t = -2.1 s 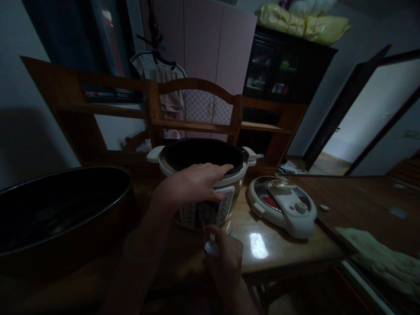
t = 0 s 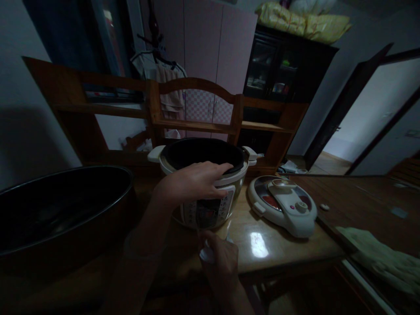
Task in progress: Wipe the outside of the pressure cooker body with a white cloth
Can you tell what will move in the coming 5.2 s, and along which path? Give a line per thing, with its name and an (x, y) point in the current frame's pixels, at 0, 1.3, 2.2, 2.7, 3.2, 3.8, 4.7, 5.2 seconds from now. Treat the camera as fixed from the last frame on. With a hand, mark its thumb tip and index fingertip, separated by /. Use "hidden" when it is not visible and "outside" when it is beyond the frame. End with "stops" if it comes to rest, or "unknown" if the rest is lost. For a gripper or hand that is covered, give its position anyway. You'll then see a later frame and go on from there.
white cloth: (207, 255) (219, 260) (230, 275) (234, 285) (238, 294) (244, 299) (252, 309) (254, 311)
clear plastic protective film: (198, 223) (203, 240) (210, 255) (213, 256) (215, 261) (218, 261) (224, 262) (227, 271)
left hand: (229, 193)/(233, 170) (188, 226)/(198, 213) (201, 236)/(204, 223) (199, 243)/(210, 234) (204, 246)/(210, 233) (207, 249)/(214, 237) (205, 255)/(218, 248) (209, 265)/(219, 259)
right hand: (208, 242)/(201, 237) (219, 251)/(211, 246) (233, 264)/(223, 266) (235, 274)/(226, 276) (239, 282)/(228, 283) (246, 290)/(234, 290) (252, 298)/(240, 296) (254, 303)/(241, 293)

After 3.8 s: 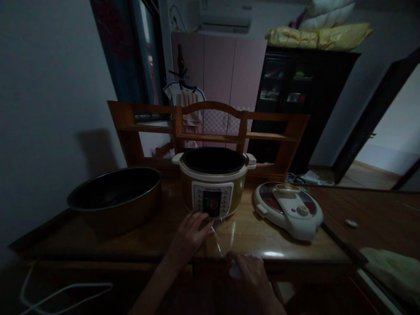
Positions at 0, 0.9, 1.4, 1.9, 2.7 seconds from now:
white cloth: (236, 271) (240, 277) (242, 279) (244, 269) (247, 289)
clear plastic protective film: (217, 240) (222, 240) (223, 246) (224, 234) (229, 229)
left hand: (209, 230)/(215, 221) (208, 234)/(218, 230) (209, 238)/(217, 235) (208, 238)/(218, 231) (218, 259)/(231, 243)
right hand: (238, 266)/(228, 263) (242, 270)/(231, 265) (243, 275)/(233, 264) (240, 258)/(237, 241) (241, 251)/(237, 243)

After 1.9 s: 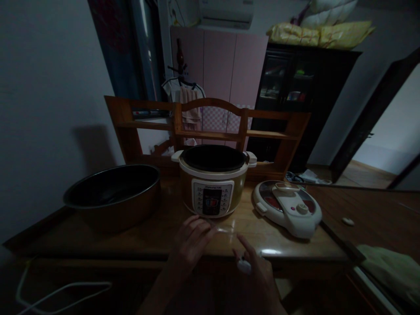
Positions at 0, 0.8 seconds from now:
white cloth: (244, 267) (248, 288)
left hand: (208, 236)/(218, 229) (219, 258)/(232, 242)

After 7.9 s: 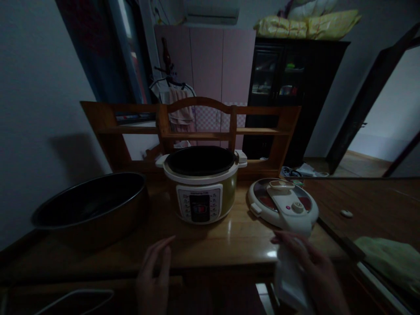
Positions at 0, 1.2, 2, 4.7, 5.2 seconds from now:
white cloth: (290, 278) (202, 253) (203, 252) outside (265, 302)
left hand: (169, 250)/(172, 240) (195, 236)/(198, 235) (199, 243)/(201, 237) (239, 304)/(227, 280) (260, 278)/(247, 258)
right hand: (285, 239)/(279, 241) (202, 260)/(201, 256) (225, 237)/(224, 225) unknown

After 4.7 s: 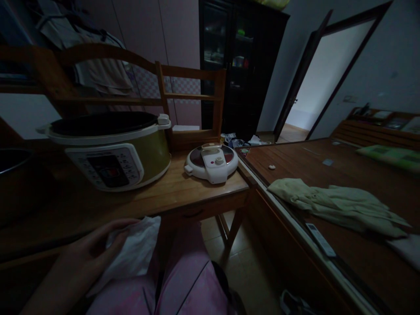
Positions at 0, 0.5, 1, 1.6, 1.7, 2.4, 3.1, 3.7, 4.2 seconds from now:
white cloth: (131, 252) (155, 223) (152, 198) (141, 190) (142, 188) (174, 182) (170, 182) (179, 191) (183, 192)
left hand: (133, 232)/(135, 222) (146, 207)/(151, 200) (130, 182)/(139, 178) (116, 175)/(125, 172) (118, 174)/(127, 172) (176, 194)/(180, 187) (170, 190)/(174, 190) (175, 206)/(177, 204) (186, 208)/(184, 206)

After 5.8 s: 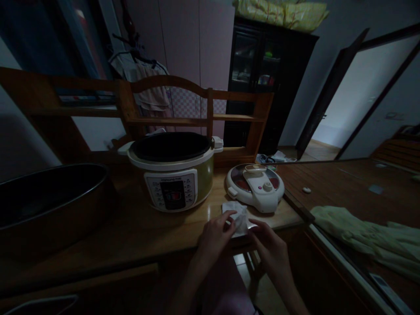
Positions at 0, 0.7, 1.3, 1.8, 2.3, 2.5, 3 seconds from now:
left hand: (234, 224)/(238, 214) (232, 221)/(237, 214) (225, 226)/(229, 216) stops
right hand: (251, 232)/(250, 222) (245, 229)/(254, 215) (233, 233)/(224, 219) (244, 244)/(233, 230) (231, 232)/(224, 215) (244, 247)/(235, 228) (267, 219)/(250, 209)

